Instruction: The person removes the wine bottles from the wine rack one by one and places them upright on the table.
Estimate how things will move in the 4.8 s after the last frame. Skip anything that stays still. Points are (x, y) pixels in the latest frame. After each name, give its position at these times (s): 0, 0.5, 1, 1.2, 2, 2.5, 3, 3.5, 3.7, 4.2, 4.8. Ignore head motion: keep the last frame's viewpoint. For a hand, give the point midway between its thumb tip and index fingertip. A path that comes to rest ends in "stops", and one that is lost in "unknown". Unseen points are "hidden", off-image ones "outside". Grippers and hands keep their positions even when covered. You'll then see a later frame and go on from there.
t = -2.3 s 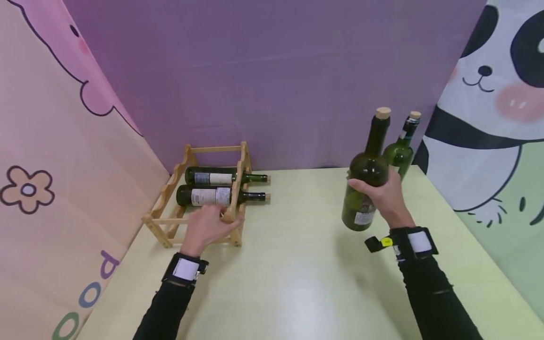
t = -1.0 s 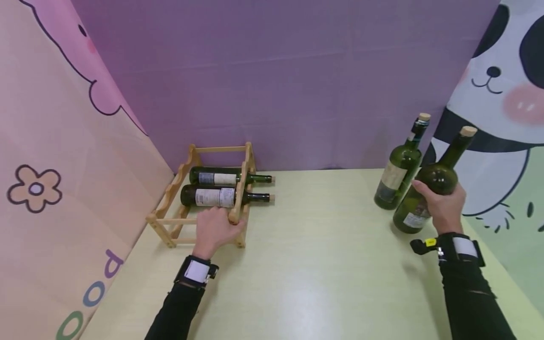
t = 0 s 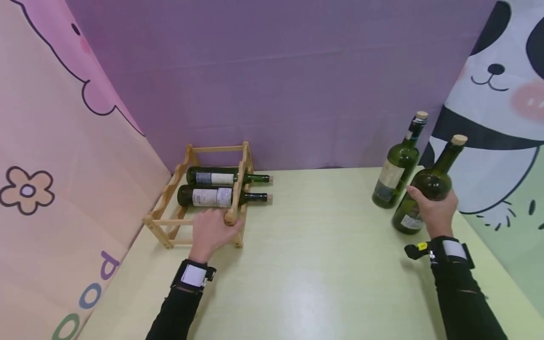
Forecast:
left hand: (234, 223) (241, 209) (256, 212) (266, 214) (287, 209) (275, 198) (270, 192) (270, 194) (270, 195) (268, 197) (268, 200)

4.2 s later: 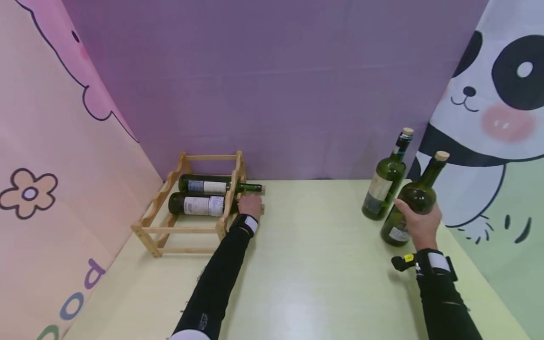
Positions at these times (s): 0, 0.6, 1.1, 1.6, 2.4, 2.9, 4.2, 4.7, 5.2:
dark green wine bottle with white label: (208, 205) (209, 205) (209, 205) (212, 202) (232, 203) (242, 203) (270, 200) (265, 194) (271, 194)
left hand: (260, 206) (260, 209) (263, 209) (267, 206) (285, 208) (296, 207) (322, 200) (310, 179) (288, 165)

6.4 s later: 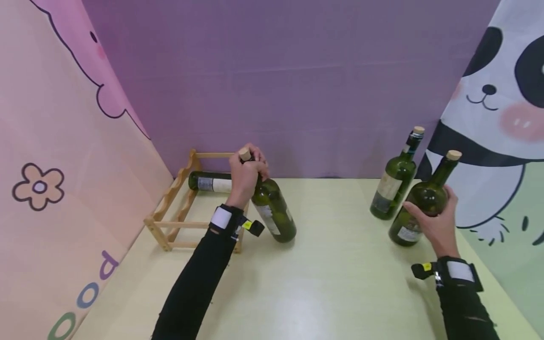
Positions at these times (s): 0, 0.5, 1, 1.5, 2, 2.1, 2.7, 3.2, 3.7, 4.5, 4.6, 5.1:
dark green wine bottle with white label: (269, 200) (269, 207) (269, 210) (275, 214) (279, 219) (282, 220) (288, 223) (294, 226) (297, 226) (311, 217) (313, 215) (325, 209)
left hand: (265, 164) (256, 169) (254, 173) (259, 178) (266, 184) (268, 186) (278, 193) (286, 198) (293, 196) (307, 195) (304, 200) (278, 204)
right hand: (428, 193) (435, 197) (416, 202) (359, 209) (320, 217) (313, 219) (289, 225) (288, 226) (290, 232) (302, 220) (304, 218) (316, 212)

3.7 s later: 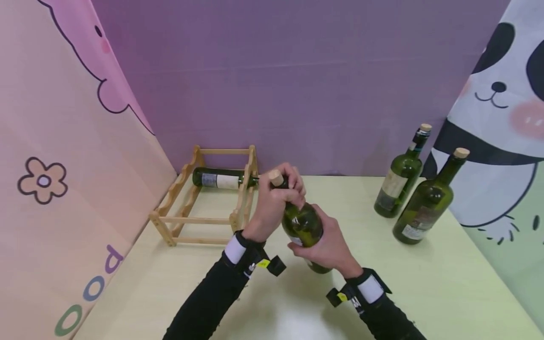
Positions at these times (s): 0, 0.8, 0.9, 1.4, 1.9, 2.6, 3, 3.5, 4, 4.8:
dark green wine bottle with white label: (302, 223) (316, 214) (318, 212) (329, 206) (345, 200) (357, 187) (363, 174) (363, 164) stops
left hand: (298, 193) (313, 192) (310, 197) (282, 201) (256, 204) (242, 220) stops
right hand: (294, 229) (307, 218) (309, 216) (321, 210) (334, 201) (348, 187) (352, 175) (355, 160) (361, 157) (361, 160)

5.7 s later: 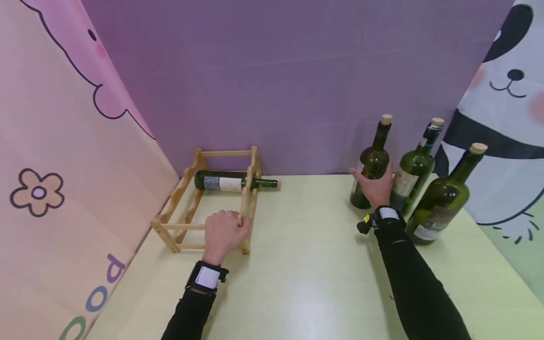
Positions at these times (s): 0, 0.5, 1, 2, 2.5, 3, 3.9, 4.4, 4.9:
right hand: (371, 162) (373, 163) (381, 159) (385, 163) (361, 176) (318, 183) (277, 184) (271, 184) (267, 183)

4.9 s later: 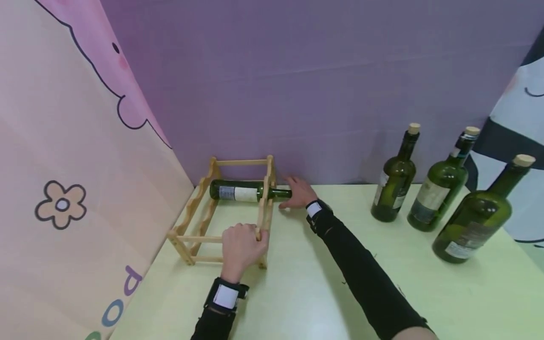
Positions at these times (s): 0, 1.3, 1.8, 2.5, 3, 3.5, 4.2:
green wine bottle with white and gray label: (246, 192) (246, 192) (248, 190) (254, 187) (268, 188) (285, 188) (298, 190)
right hand: (283, 192) (277, 197) (279, 196) (289, 194) (301, 195) (317, 196) (332, 198)

